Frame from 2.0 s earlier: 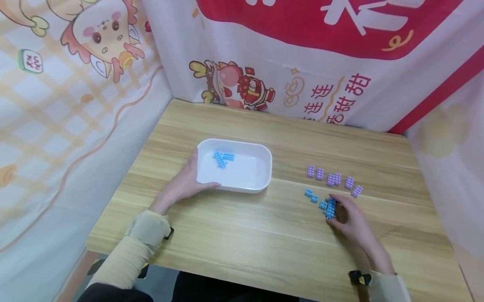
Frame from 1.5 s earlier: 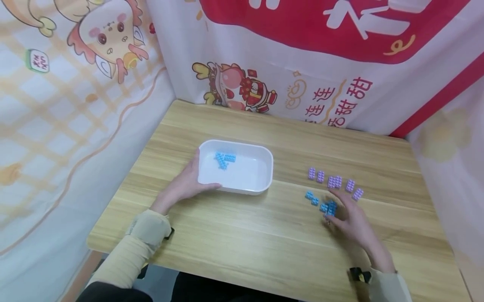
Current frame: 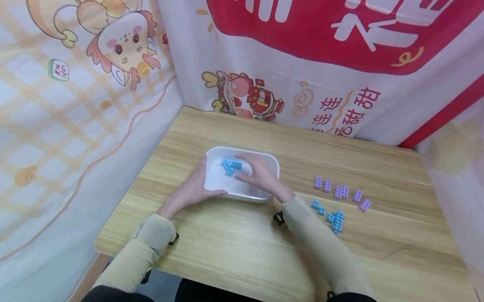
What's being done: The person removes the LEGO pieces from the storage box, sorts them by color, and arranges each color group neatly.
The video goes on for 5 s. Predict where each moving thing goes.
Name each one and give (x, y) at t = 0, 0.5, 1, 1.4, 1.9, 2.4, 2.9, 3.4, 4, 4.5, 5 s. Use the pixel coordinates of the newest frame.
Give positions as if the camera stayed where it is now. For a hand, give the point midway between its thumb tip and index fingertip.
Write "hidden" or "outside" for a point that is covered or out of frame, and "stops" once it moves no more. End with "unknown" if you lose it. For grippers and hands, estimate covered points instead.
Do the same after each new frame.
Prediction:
long blue LEGO piece: (228, 168) (226, 167) (228, 173) (229, 173) (232, 172) (244, 170) (257, 176) (276, 189) (310, 203) (339, 217) (362, 232)
right hand: (231, 166) (218, 165) (221, 171) (222, 173) (224, 174) (238, 170) (249, 175) (270, 188) (302, 202) (332, 216) (354, 230)

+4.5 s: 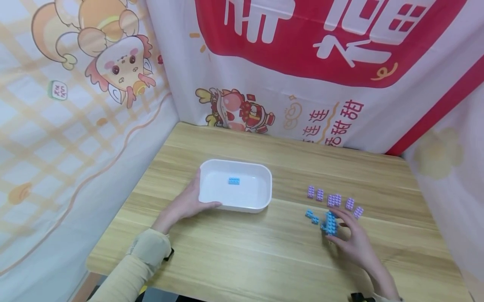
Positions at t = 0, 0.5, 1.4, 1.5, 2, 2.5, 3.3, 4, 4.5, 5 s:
long blue LEGO piece: (330, 223) (355, 237) stops
right hand: (324, 223) (347, 236) (341, 224) (339, 217) (306, 183) (265, 179) (233, 182) (233, 189) (232, 190) (232, 186)

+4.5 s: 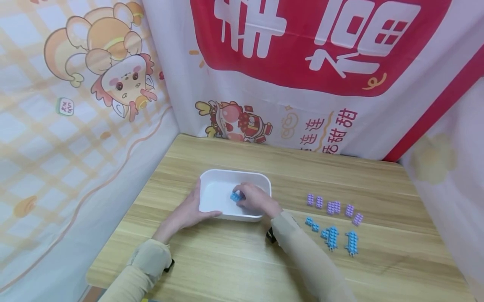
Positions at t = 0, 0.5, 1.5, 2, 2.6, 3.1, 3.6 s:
small blue LEGO brick: (236, 197) (235, 193) (274, 204) (306, 217) (345, 237) (366, 248) (364, 248)
right hand: (231, 198) (232, 193) (267, 204) (300, 216) (337, 237) (359, 247) (357, 248)

